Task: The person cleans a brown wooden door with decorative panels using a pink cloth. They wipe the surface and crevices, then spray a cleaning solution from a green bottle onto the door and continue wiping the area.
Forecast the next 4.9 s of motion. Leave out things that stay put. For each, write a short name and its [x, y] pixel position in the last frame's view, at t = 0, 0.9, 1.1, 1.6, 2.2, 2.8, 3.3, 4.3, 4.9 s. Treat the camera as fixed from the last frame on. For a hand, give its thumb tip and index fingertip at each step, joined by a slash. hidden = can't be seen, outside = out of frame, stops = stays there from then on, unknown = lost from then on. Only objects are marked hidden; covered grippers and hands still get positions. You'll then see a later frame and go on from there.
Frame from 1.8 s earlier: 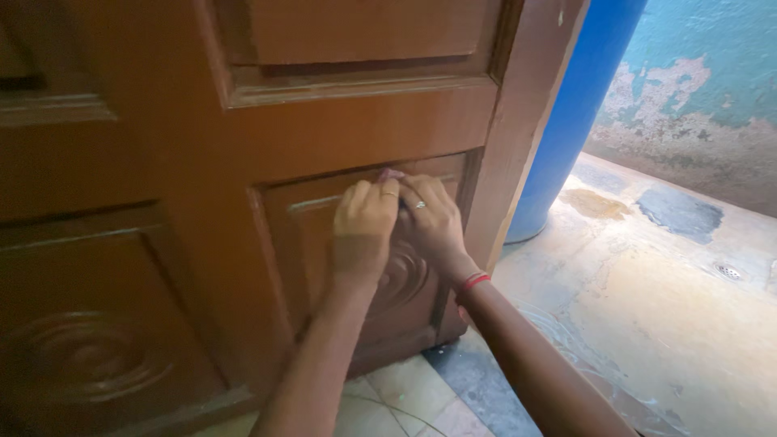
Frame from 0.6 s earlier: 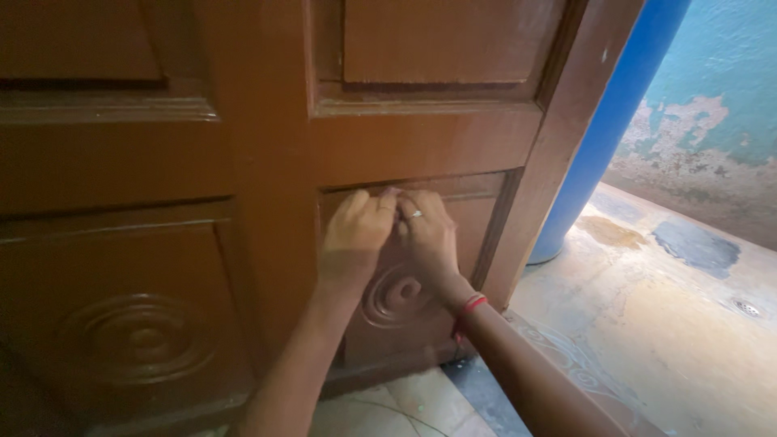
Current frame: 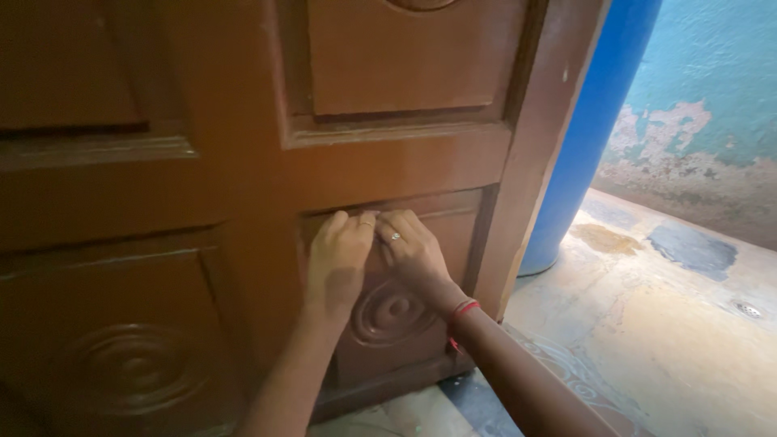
pink cloth: [378, 218] [473, 206] [467, 215] [472, 214] [456, 300] [453, 299] [417, 214] [383, 214] [385, 213]
left hand: [364, 233]/[370, 215] [449, 227]/[465, 206] [396, 246]/[407, 220] [404, 248]/[401, 220] [402, 248]/[395, 219] [404, 250]/[395, 219] [407, 257]/[397, 223] [381, 243]/[377, 223] [375, 245]/[374, 223]
right hand: [381, 238]/[374, 220] [485, 224]/[481, 203] [484, 226]/[489, 204] [487, 219]/[486, 203] [466, 294]/[470, 284] [461, 300]/[463, 291] [434, 222]/[429, 209] [387, 224]/[389, 218] [388, 223]/[387, 217]

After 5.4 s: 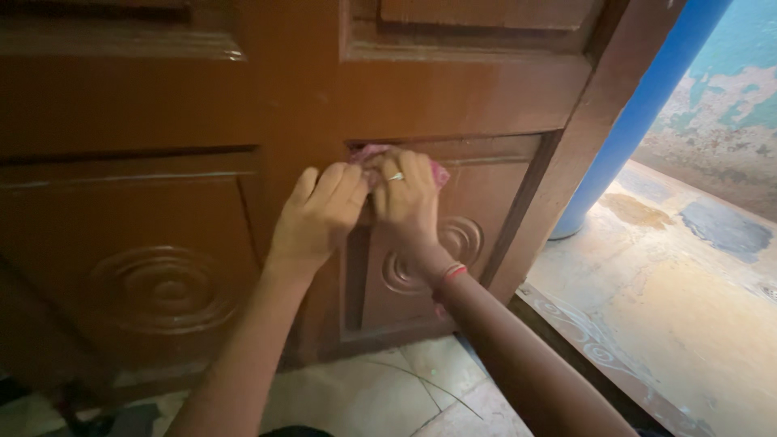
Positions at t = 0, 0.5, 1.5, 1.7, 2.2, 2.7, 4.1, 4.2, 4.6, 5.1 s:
pink cloth: [379, 161] [360, 168] [362, 177] [354, 230] [357, 217] [369, 230] [362, 336] [371, 337] [366, 343] [361, 343]
left hand: [358, 185]/[359, 175] [333, 159]/[347, 120] [334, 180]/[341, 145] [340, 186]/[341, 151] [346, 212]/[350, 183] [334, 211]/[348, 188] [342, 219]/[344, 189] [346, 221]/[346, 191] stops
right hand: [378, 177]/[375, 163] [371, 162]/[380, 157] [364, 195]/[381, 186] [355, 238]/[360, 230] [363, 230]/[368, 220] [376, 230]/[387, 217] [377, 346]/[371, 328] [386, 342]/[377, 325] [381, 340]/[381, 331] [374, 358]/[356, 340]

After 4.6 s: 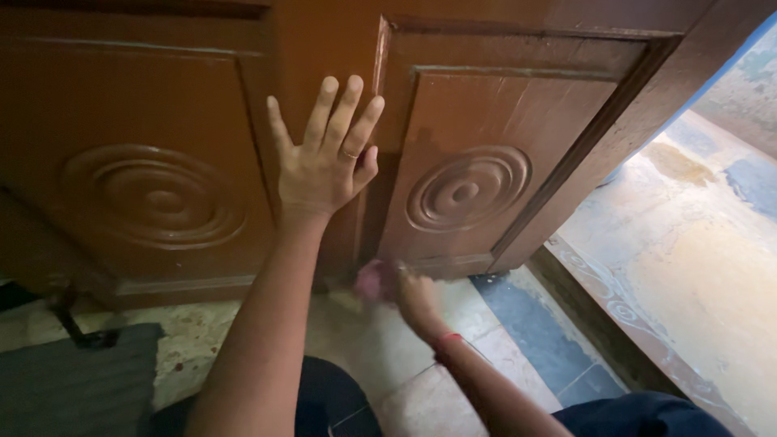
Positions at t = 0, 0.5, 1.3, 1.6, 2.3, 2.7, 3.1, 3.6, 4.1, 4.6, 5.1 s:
pink cloth: [375, 282] [370, 281] [465, 275] [400, 281] [471, 274] [474, 270] [504, 251] [605, 94] [489, 253] [517, 174] [515, 73]
right hand: [392, 280]/[392, 271] [382, 297]/[364, 278] [480, 286]/[474, 271] [417, 306]/[402, 276] [459, 293]/[477, 259] [478, 272]/[478, 262] [536, 234]/[531, 241] [609, 107]/[621, 95] [497, 249]/[504, 249] [536, 185]/[533, 180] [444, 113]/[478, 55]

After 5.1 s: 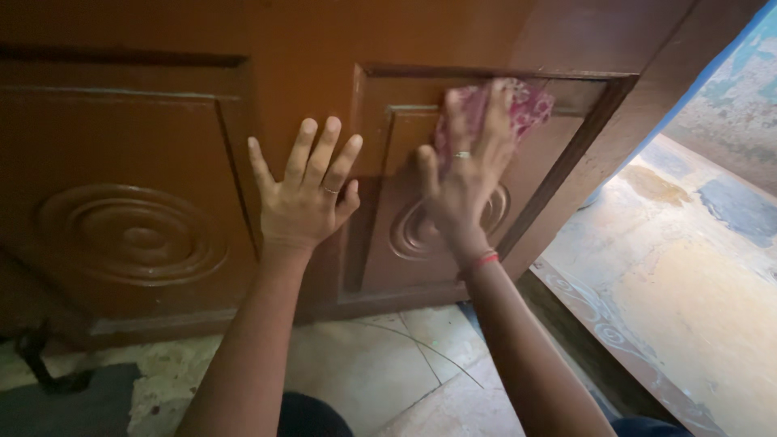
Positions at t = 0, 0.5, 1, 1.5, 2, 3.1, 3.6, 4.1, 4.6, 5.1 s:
pink cloth: [492, 113] [468, 145] [457, 147] [461, 153] [459, 152] [444, 169] [433, 160] [460, 169] [445, 170] [432, 171]
left hand: [355, 176]/[354, 138] [351, 174]/[354, 136] [387, 169]/[395, 108] [407, 159]/[403, 100] [390, 145]/[396, 103] [418, 155]/[404, 101] [402, 146]/[403, 103] [380, 153]/[402, 103] stops
right hand: [427, 149]/[456, 96] [426, 159]/[446, 118] [417, 158]/[440, 108] [423, 166]/[443, 110] [409, 163]/[441, 106] [409, 192]/[413, 155] [393, 202]/[414, 150] [428, 182]/[444, 151] [419, 188]/[435, 154] [411, 205]/[417, 169]

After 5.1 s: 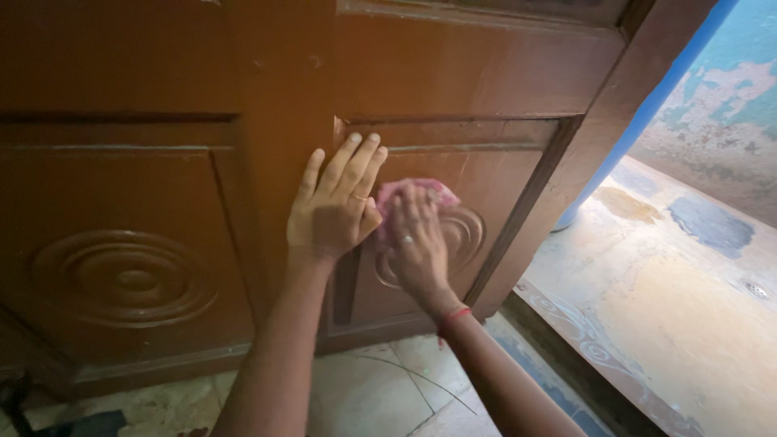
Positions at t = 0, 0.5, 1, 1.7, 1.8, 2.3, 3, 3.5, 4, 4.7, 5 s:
pink cloth: [413, 202] [415, 183] [459, 225] [415, 202] [419, 182] [460, 175] [504, 193] [422, 201] [472, 197] [477, 159] [492, 243]
right hand: [395, 234]/[398, 201] [397, 220]/[409, 182] [427, 224]/[460, 189] [382, 241]/[392, 198] [392, 219]/[398, 179] [427, 204]/[451, 168] [465, 202]/[515, 175] [398, 237]/[401, 209] [437, 216]/[470, 186] [443, 191]/[462, 154] [470, 250]/[501, 228]

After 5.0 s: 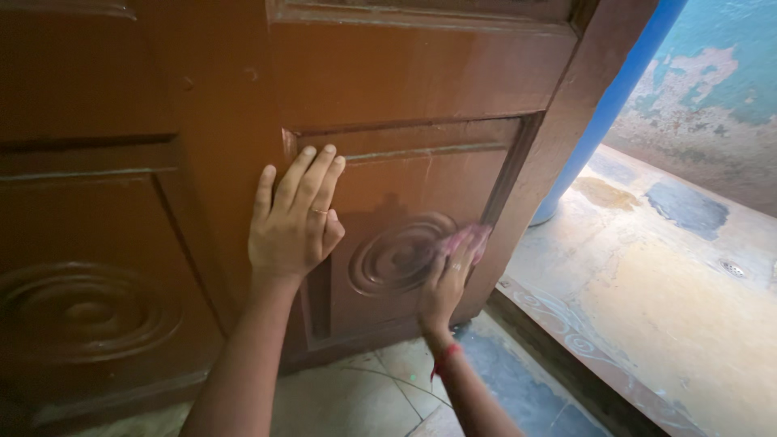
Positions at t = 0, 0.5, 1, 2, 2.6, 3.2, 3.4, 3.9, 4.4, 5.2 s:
pink cloth: [464, 244] [361, 250] [447, 273] [449, 244] [423, 227] [448, 252] [433, 236] [388, 233] [437, 279] [360, 285]
right hand: [442, 252]/[472, 228] [340, 278]/[351, 238] [424, 297]/[433, 266] [447, 239]/[449, 224] [420, 229]/[419, 217] [458, 247]/[463, 232] [441, 233]/[441, 221] [391, 250]/[383, 231] [452, 259]/[453, 263] [357, 312]/[351, 300]

